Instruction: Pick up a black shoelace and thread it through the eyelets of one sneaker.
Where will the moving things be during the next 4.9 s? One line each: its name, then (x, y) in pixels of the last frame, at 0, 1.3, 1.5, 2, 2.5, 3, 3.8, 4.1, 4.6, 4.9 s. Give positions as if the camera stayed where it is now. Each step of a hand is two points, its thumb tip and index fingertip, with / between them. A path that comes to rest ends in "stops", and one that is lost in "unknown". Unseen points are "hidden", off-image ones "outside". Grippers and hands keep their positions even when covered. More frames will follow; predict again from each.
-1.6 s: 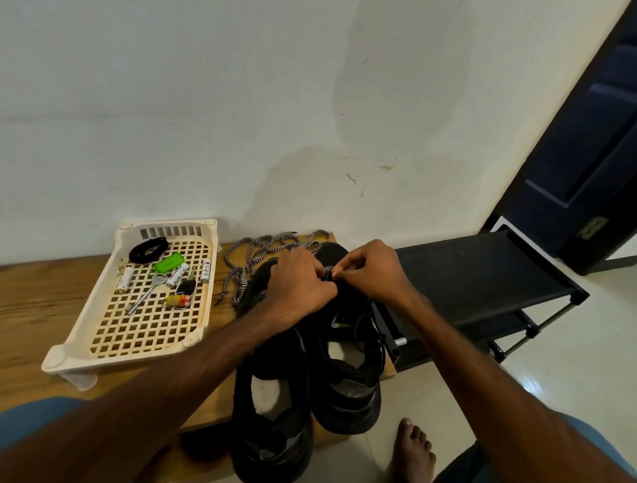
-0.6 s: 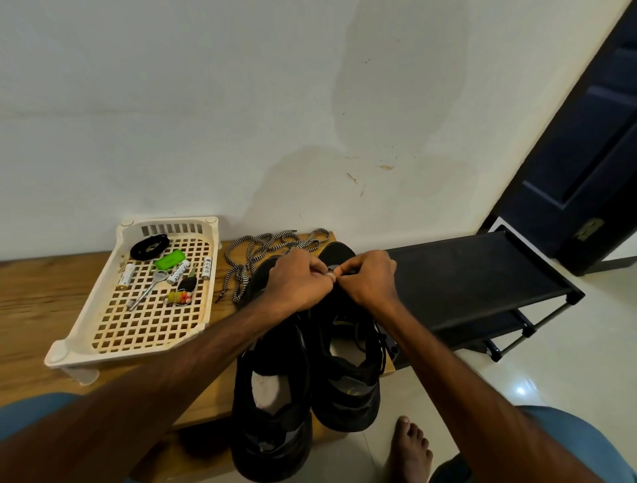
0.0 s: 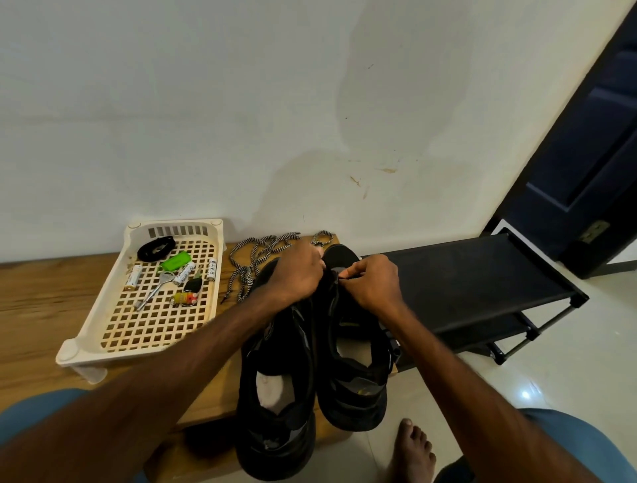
black shoelace: (329, 269) (335, 226) (332, 222) (298, 207) (337, 201) (367, 206) (302, 271) (332, 264) (321, 246) (303, 258)
left hand: (315, 253)/(316, 269) (337, 242)/(347, 212) (337, 213)/(337, 195) (275, 148)/(272, 100) (337, 226)/(337, 252) (363, 257)/(370, 279) (259, 231)/(277, 229) (331, 255)/(329, 267) (306, 218)/(299, 210) (320, 222)/(315, 230)
right hand: (342, 278)/(342, 278) (345, 207)/(331, 250) (340, 207)/(335, 257) (367, 225)/(357, 271) (354, 197)/(329, 184) (390, 177)/(364, 173) (351, 298)/(340, 303) (337, 256)/(325, 253) (346, 268)/(336, 269) (359, 256)/(355, 261)

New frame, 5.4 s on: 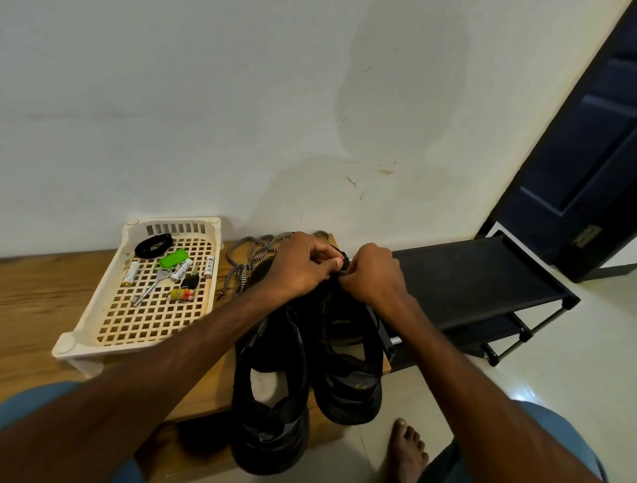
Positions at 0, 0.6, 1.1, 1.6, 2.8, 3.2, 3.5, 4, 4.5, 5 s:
black shoelace: (341, 261) (343, 272) (345, 271) (345, 273) (345, 279) (334, 274) (356, 292) (353, 291) (355, 288) (345, 283)
black sneaker: (270, 364) (270, 364) (270, 364) (270, 364) (270, 364) (270, 364) (270, 364) (262, 320) (269, 318) (269, 318)
left hand: (338, 262)/(341, 259) (337, 269)/(342, 267) (335, 271)/(341, 270) (340, 280)/(343, 279) (337, 279)/(341, 273) (336, 277)/(338, 278) (342, 280)/(341, 273) (342, 281)/(340, 278) (334, 283)/(340, 281) (326, 279)/(328, 279)
right hand: (337, 275)/(352, 274) (348, 269)/(350, 275) (355, 272)/(352, 277) (354, 272)/(351, 276) (349, 287)/(346, 285) (334, 278)/(335, 277) unknown

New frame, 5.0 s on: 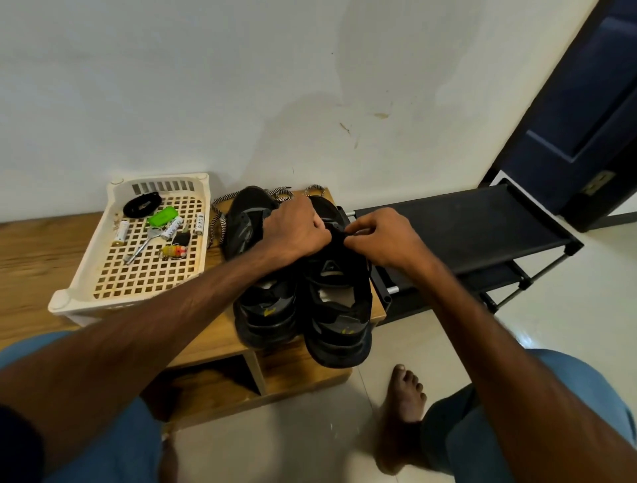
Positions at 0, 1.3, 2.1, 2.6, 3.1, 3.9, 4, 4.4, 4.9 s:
black shoelace: (338, 233) (338, 228) (340, 233) (337, 225) (366, 203) (335, 205) (333, 194) (368, 179) (320, 190)
left hand: (319, 231)/(321, 231) (329, 228)/(327, 224) (326, 220)/(323, 224) (328, 224)/(329, 229) (326, 224)/(322, 236) (320, 185)/(331, 163) (314, 163)/(324, 132) (308, 177)/(313, 132) (313, 176)/(340, 147)
right hand: (345, 238)/(343, 230) (357, 246)/(342, 231) (350, 240)/(340, 230) (342, 224)/(342, 222) (407, 153)/(401, 156) (353, 218)/(361, 236) (353, 206)/(352, 222) (421, 116)/(406, 124) (354, 217)/(360, 229)

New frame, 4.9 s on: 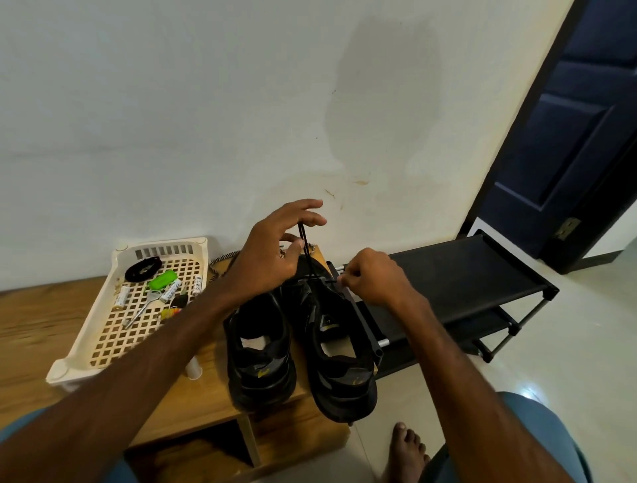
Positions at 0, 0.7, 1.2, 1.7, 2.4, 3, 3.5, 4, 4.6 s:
black shoelace: (308, 253) (366, 213) (341, 285) (333, 283) (390, 271) (348, 267) (362, 268) (357, 250) (320, 255)
left hand: (301, 242)/(324, 218) (325, 288)/(317, 255) (324, 287)/(326, 280) (323, 284)/(325, 280) (323, 286)/(323, 285) (318, 288)/(319, 288) (315, 239)/(316, 248) (357, 261)/(358, 264) (319, 246)/(317, 255)
right hand: (340, 276)/(346, 286) (409, 183)/(398, 179) (345, 279)/(346, 290) (335, 282)/(351, 286) (381, 213)/(371, 226) (350, 260)/(358, 275) (367, 239)/(354, 248) (353, 236)/(359, 217) (324, 263)/(315, 249)

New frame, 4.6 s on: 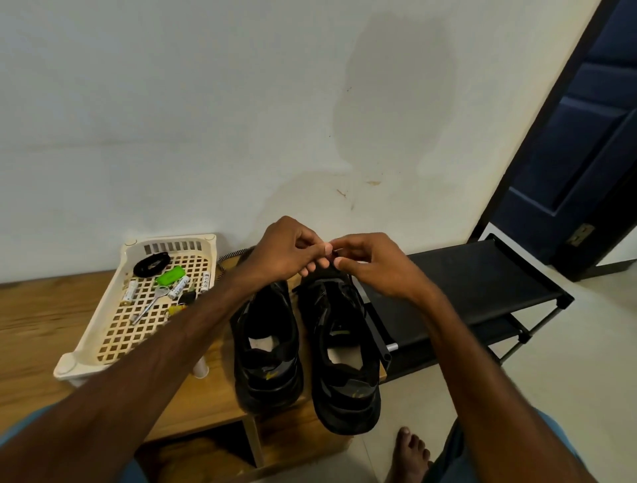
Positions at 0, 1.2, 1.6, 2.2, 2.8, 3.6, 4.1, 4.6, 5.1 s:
black shoelace: (331, 256) (324, 287) (327, 289) (322, 290) (309, 279) (323, 283) (302, 227) (319, 288) (315, 256)
left hand: (331, 247)/(329, 256) (317, 291)/(313, 291) (314, 288)/(316, 291) (321, 284)/(317, 288) (306, 238)/(309, 248) (321, 295)/(319, 282) (299, 196)/(302, 198) (309, 291)/(304, 288) (328, 258)/(328, 261)
right hand: (336, 264)/(327, 250) (329, 284)/(327, 283) (337, 287)/(332, 288) (330, 290)/(328, 287) (345, 273)/(339, 271) (348, 309)/(356, 298) (351, 307)/(368, 301) (347, 306)/(363, 303) (354, 304)/(365, 302)

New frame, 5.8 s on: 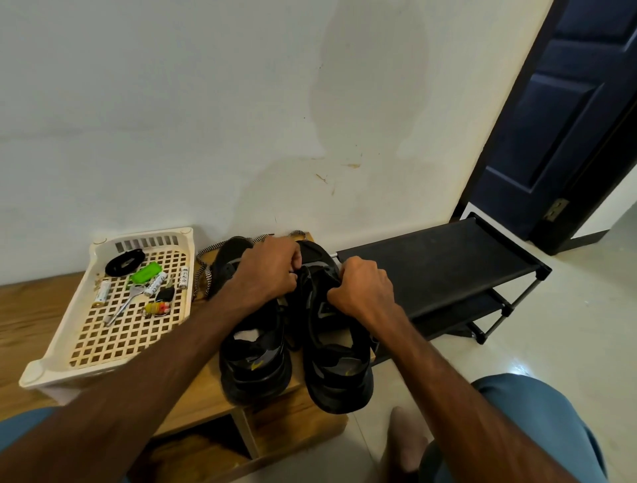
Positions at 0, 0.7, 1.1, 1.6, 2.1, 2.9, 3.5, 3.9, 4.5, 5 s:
black shoelace: (300, 271) (308, 208) (307, 215) (289, 193) (323, 265) (324, 259) (334, 246) (316, 270) (352, 215) (312, 268)
left hand: (293, 275)/(298, 269) (311, 189)/(318, 173) (300, 190)/(314, 190) (269, 161)/(290, 172) (320, 282)/(301, 279) (312, 273)/(304, 273) (308, 274)/(300, 278) (310, 274)/(307, 270) (310, 275)/(303, 277) (309, 273)/(304, 268)
right hand: (333, 291)/(341, 282) (328, 202)/(302, 214) (332, 203)/(315, 215) (324, 270)/(313, 262) (331, 259)/(329, 266) (320, 270)/(317, 255) (341, 229)/(343, 226) (316, 282)/(312, 265) (367, 198)/(363, 205) (319, 271)/(321, 267)

